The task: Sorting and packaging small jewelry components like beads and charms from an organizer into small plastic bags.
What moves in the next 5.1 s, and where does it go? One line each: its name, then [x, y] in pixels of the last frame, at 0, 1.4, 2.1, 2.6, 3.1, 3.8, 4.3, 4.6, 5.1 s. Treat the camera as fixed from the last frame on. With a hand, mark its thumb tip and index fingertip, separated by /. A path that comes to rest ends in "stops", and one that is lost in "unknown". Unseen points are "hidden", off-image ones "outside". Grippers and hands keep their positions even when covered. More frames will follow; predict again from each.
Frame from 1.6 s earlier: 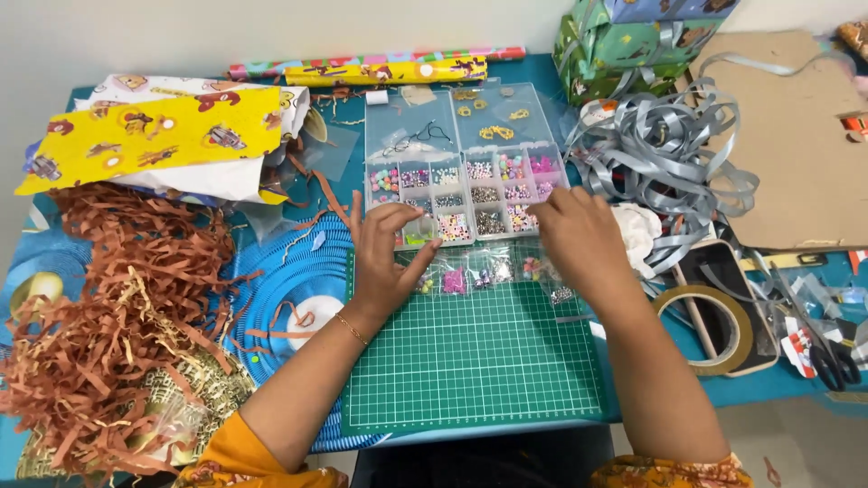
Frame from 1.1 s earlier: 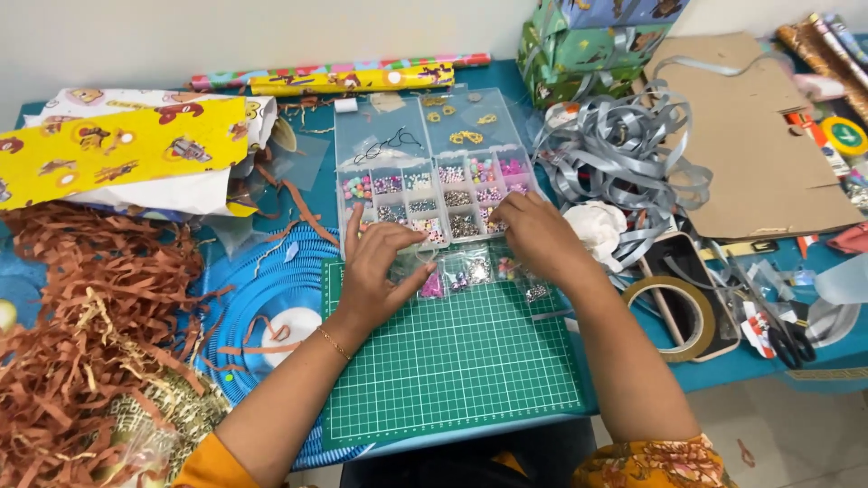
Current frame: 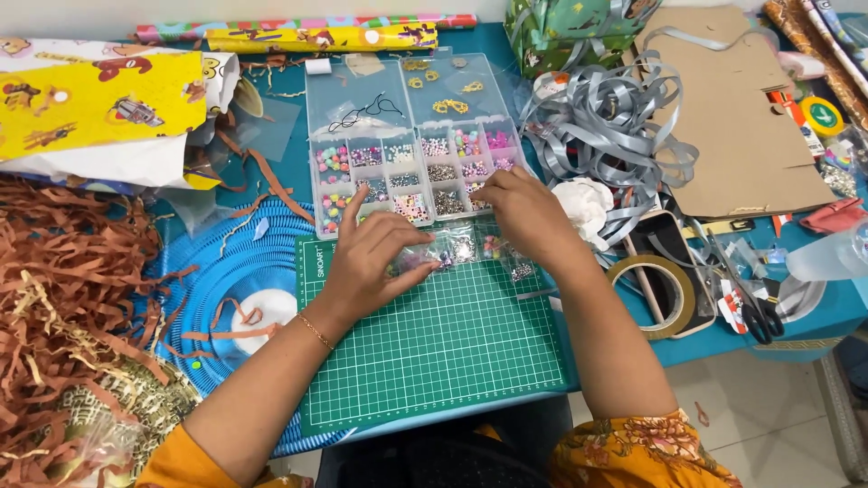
small clear plastic zip bag: [422, 253] [409, 241] [408, 240] [408, 237] [407, 236] [410, 240] [410, 236] [408, 234] [402, 235]
left hand: [438, 262]/[430, 241] [429, 249]/[416, 217] [429, 248]/[410, 215] [428, 248]/[412, 217] [429, 247]/[413, 216] [433, 249]/[418, 217] [430, 247]/[413, 214] [430, 246]/[413, 211] [424, 240]/[407, 207]
right hand: [495, 205]/[478, 202] [429, 231]/[421, 223] [490, 200]/[485, 195] [479, 205]/[479, 202] [479, 204]/[477, 199] [428, 232]/[427, 219] [432, 224]/[422, 210] [517, 125]/[509, 112] [493, 187]/[477, 194]

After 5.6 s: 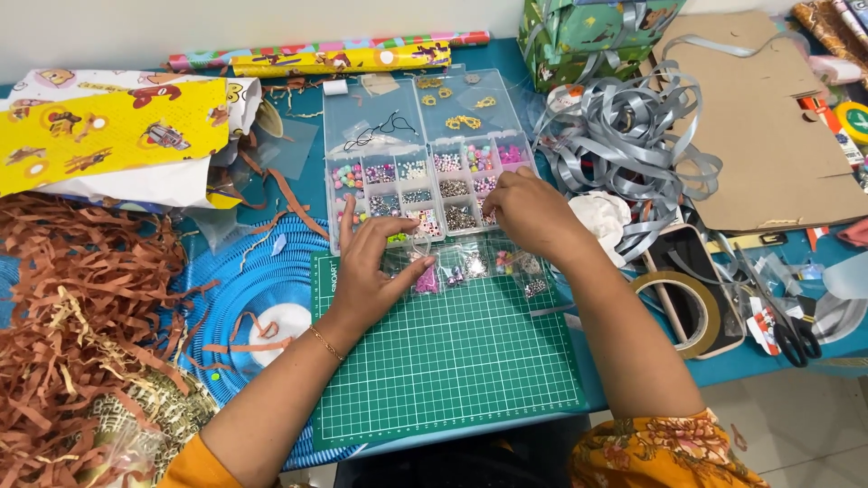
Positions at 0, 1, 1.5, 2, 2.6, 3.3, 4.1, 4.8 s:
right hand: [500, 212]/[491, 212] [502, 214]/[494, 217] [501, 217]/[495, 219] [493, 215]/[492, 213] [489, 221]/[492, 218] [489, 219]/[492, 215] [490, 192]/[497, 185] [515, 179]/[505, 179]

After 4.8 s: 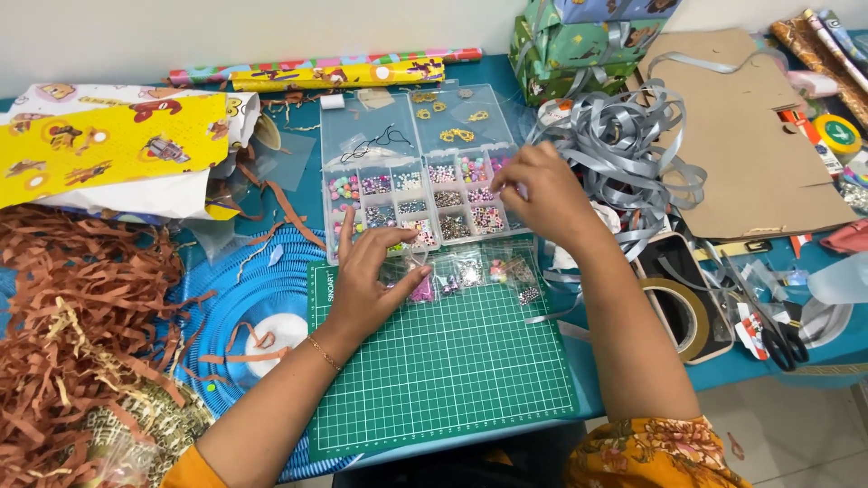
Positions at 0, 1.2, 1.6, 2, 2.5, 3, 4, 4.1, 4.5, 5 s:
right hand: [507, 189]/[498, 190] [499, 228]/[498, 225] [496, 234]/[497, 231] [498, 232]/[503, 231] [482, 233]/[488, 230] [481, 237]/[488, 231] [489, 234]/[495, 236] [491, 229]/[498, 231] [456, 227]/[450, 224] [421, 252]/[420, 237]

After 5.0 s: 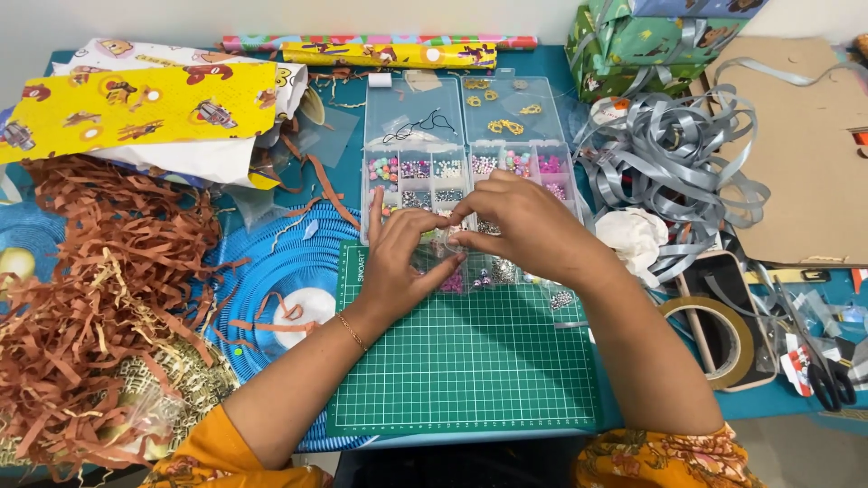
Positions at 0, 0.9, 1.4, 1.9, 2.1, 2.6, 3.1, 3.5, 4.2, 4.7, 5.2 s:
small clear plastic zip bag: [442, 244] [440, 241] [442, 242] [440, 242] [422, 227] [435, 232] [440, 239] [443, 241] stops
left hand: [466, 254]/[450, 224] [460, 250]/[444, 221] [463, 252]/[449, 223] [463, 253]/[448, 220] [430, 230]/[423, 208] [446, 248]/[435, 216] [459, 252]/[442, 220] [462, 253]/[447, 222] [459, 250]/[444, 223] [460, 253]/[441, 222] [464, 257]/[446, 225]
right hand: [458, 239]/[459, 224] [521, 220]/[526, 216] [504, 209]/[502, 201] [470, 223]/[467, 215] [506, 190]/[503, 184] [531, 214]/[524, 215] [519, 210]/[523, 207] [463, 234]/[459, 226] [529, 220]/[537, 218] [537, 205]/[542, 211] [531, 210]/[534, 223]

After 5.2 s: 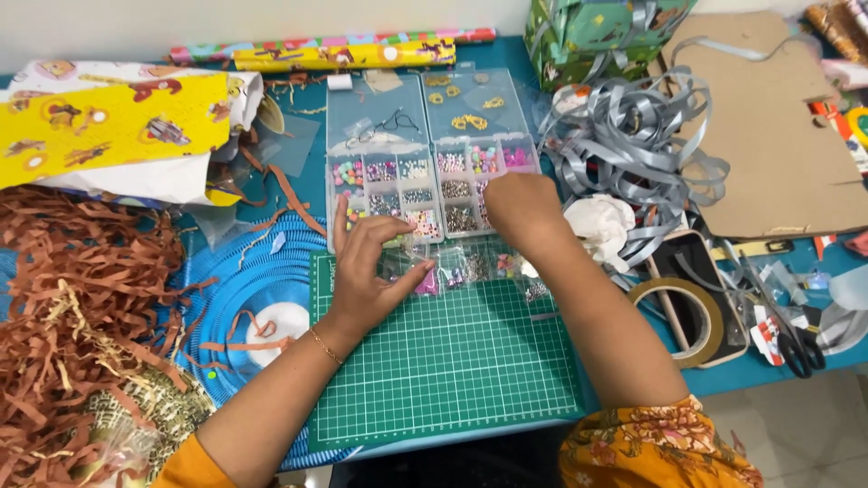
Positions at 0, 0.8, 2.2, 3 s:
small clear plastic zip bag: [411, 251] [410, 251] [424, 262] [476, 279]
left hand: [434, 260]/[413, 229] [434, 258]/[416, 228] [422, 247]/[420, 244] [463, 328]/[463, 304]
right hand: [503, 206]/[507, 219] [431, 248]/[435, 236] [436, 246]/[438, 244] [511, 232]/[509, 224]

